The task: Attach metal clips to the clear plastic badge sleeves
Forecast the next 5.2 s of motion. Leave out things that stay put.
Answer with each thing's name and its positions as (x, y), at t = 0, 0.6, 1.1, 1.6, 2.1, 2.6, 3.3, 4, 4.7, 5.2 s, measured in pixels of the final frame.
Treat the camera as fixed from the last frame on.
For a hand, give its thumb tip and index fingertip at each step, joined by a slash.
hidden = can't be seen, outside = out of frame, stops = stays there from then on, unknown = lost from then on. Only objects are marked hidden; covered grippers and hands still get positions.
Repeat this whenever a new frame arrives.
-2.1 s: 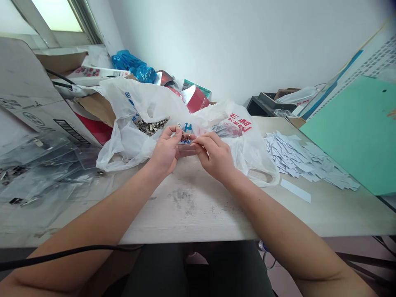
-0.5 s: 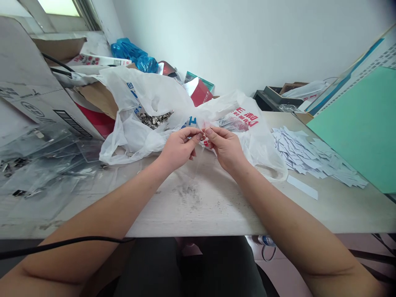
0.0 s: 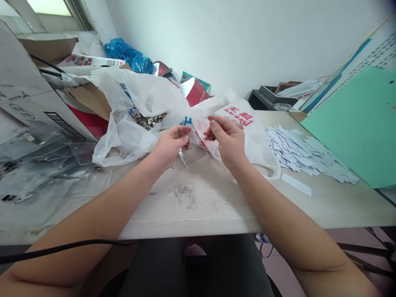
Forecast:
clear plastic badge sleeve: (194, 152) (195, 138) (190, 142) (192, 140) (196, 139) (195, 139) (201, 131) stops
metal badge clip: (209, 125) hidden hidden (194, 144) (199, 140) (196, 144) (196, 139) stops
left hand: (192, 138)/(190, 133) (198, 141)/(199, 124) (196, 147)/(196, 123) (199, 151)/(204, 129) (199, 156)/(207, 126) (202, 147)/(202, 133) (198, 142)/(197, 129) (195, 145)/(200, 130) (197, 146)/(201, 134) (200, 144)/(200, 131)
right hand: (209, 119)/(206, 121) (199, 128)/(193, 124) (196, 140)/(193, 136) (198, 147)/(198, 142) (203, 147)/(204, 139) (198, 146)/(199, 138) (198, 144)/(200, 147) stops

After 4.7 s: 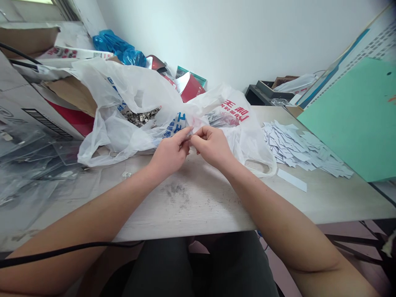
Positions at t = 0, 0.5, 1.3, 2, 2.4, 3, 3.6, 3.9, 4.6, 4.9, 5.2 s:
metal badge clip: (190, 136) (191, 135) (191, 135) (190, 136) (189, 137) (190, 138) (190, 138) (203, 121) (199, 123) stops
left hand: (191, 143)/(195, 130) (194, 141)/(194, 128) (196, 142)/(196, 130) (191, 143)/(192, 126) (188, 142)/(193, 127) (187, 142)/(193, 125) (188, 145)/(196, 128) (189, 136)/(192, 132) (184, 129)/(185, 126) (183, 129)/(180, 126) (185, 128)/(179, 127)
right hand: (192, 142)/(196, 145) (193, 142)/(196, 144) (193, 141)/(197, 143) (191, 140)/(195, 143) (191, 140)/(196, 143) (193, 141)/(197, 145) (193, 141)/(198, 145) (202, 125)/(205, 130) (198, 125)/(201, 129) stops

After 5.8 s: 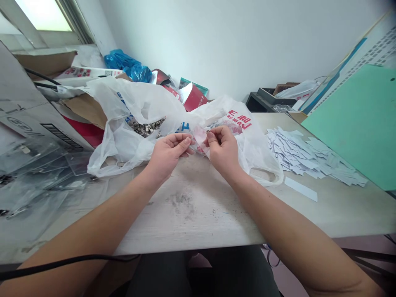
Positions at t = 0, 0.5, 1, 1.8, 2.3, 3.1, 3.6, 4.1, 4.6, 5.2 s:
metal badge clip: (208, 131) (208, 132) (213, 128) (201, 137) (194, 144) (193, 140) (197, 144) (195, 143) (193, 142) (197, 142)
left hand: (196, 138)/(191, 141) (198, 139)/(191, 146) (202, 144)/(195, 149) (191, 149)/(196, 154) (187, 147)/(193, 152) (181, 149)/(193, 146) (180, 147)/(194, 143) (179, 147)/(192, 141) (178, 145)/(192, 139) (179, 148)/(194, 145)
right hand: (206, 132)/(209, 137) (208, 131)/(210, 136) (212, 128)/(214, 133) (194, 146)/(200, 151) (188, 136)/(195, 147) (191, 137)/(195, 147) (196, 123)/(192, 145) (190, 141)/(188, 145) (188, 146)/(197, 144) (196, 131)/(195, 140)

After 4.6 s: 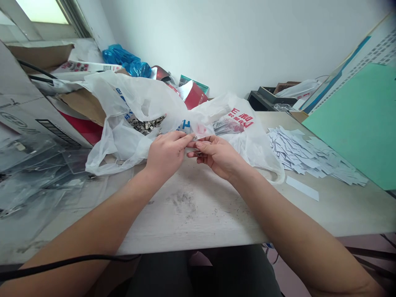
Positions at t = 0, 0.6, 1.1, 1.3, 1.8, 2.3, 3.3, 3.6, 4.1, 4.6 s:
metal badge clip: (195, 140) (199, 141) (196, 145) (197, 151) (191, 148) (191, 149) (189, 149) (190, 150) (189, 150) (193, 151)
left hand: (179, 144)/(193, 138) (180, 146)/(195, 144) (182, 147)/(194, 146) (180, 147)/(195, 142) (183, 146)/(194, 140) (179, 142)/(192, 138) (180, 143)/(192, 139) (179, 145)/(193, 138) (180, 144)/(193, 138) (182, 145)/(196, 140)
right hand: (190, 144)/(199, 142) (198, 129)/(197, 138) (192, 138)/(194, 142) (193, 148)/(193, 146) (189, 148)/(194, 142) (189, 148)/(192, 146) (183, 146)/(187, 149) (186, 147)/(188, 147) (188, 146)/(189, 149) (189, 148)/(194, 151)

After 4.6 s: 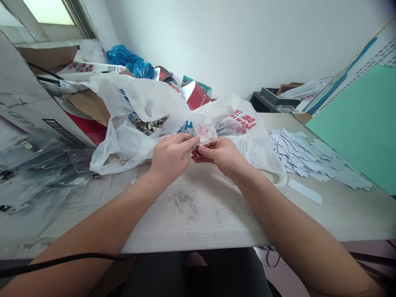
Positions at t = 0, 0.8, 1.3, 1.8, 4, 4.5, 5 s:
clear plastic badge sleeve: (205, 139) (194, 139) (189, 144) (190, 145) (183, 163) (172, 233) (25, 169)
left hand: (185, 145)/(198, 140) (136, 237)/(142, 233) unknown
right hand: (192, 148)/(197, 151) (192, 143)/(195, 145) (188, 157)/(186, 159) (186, 154)/(190, 157) (184, 178)/(188, 179) (182, 243)/(190, 234) (236, 119)/(233, 126)

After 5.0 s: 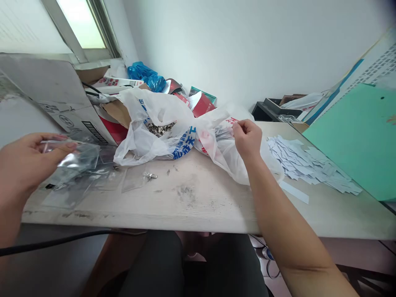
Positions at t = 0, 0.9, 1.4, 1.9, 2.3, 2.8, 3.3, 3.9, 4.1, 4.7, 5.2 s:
clear plastic badge sleeve: hidden hidden hidden (228, 127) (235, 124) (250, 114) (188, 149) (195, 165) (196, 163) (193, 137) (200, 137)
metal badge clip: hidden hidden hidden (150, 124) (149, 123) (162, 124) (182, 136) (196, 148) (199, 145) (210, 147) (196, 150)
left hand: (79, 146)/(69, 142) (167, 137)/(160, 138) (164, 138)/(160, 141) (145, 120)/(144, 119) (151, 120)/(145, 118) (165, 128)/(164, 125) (184, 133)/(184, 133) (203, 144)/(200, 150) (201, 142)/(201, 145) (189, 140)/(183, 124) (195, 145)/(194, 135)
right hand: (232, 125)/(230, 131) (218, 136)/(213, 137) (216, 138)/(210, 139) (241, 122)/(242, 122) (245, 118)/(252, 121) (250, 127)/(247, 132) (192, 153)/(192, 162) (194, 144)/(192, 143) (200, 139)/(201, 141) (203, 132)/(205, 138) (191, 152)/(196, 157)

